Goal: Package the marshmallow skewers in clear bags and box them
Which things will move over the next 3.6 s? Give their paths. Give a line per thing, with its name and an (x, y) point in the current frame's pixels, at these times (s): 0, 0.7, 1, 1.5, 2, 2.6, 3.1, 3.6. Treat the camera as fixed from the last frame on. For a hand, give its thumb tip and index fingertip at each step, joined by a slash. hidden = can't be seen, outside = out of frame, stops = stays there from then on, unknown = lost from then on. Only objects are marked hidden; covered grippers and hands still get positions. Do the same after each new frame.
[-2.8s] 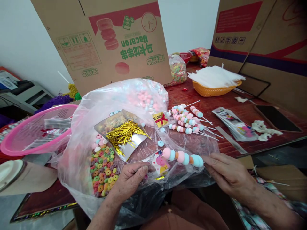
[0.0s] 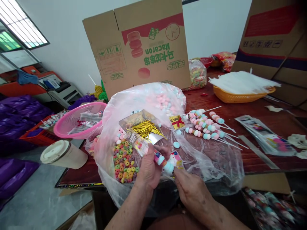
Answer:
pastel marshmallow skewer: (159, 158) (160, 162) (158, 160) (148, 151) (153, 158) (151, 160) (147, 151) (147, 153)
small clear printed bag: (145, 149) (147, 153) (148, 150) (145, 150) (150, 157) (149, 159) (146, 150) (146, 153)
left hand: (148, 143)/(156, 147) (140, 138)/(148, 142) (141, 137)/(151, 141) (158, 147)/(161, 154) (137, 140)/(141, 143) (136, 135)/(143, 143) (144, 140)/(153, 146) (142, 137)/(144, 140)
right hand: (179, 176)/(172, 178) (184, 175)/(175, 166) (177, 173)/(170, 171) (171, 168)/(169, 174) (185, 170)/(179, 172) (185, 171)/(181, 175) (170, 168)/(169, 175) (168, 173)/(171, 184)

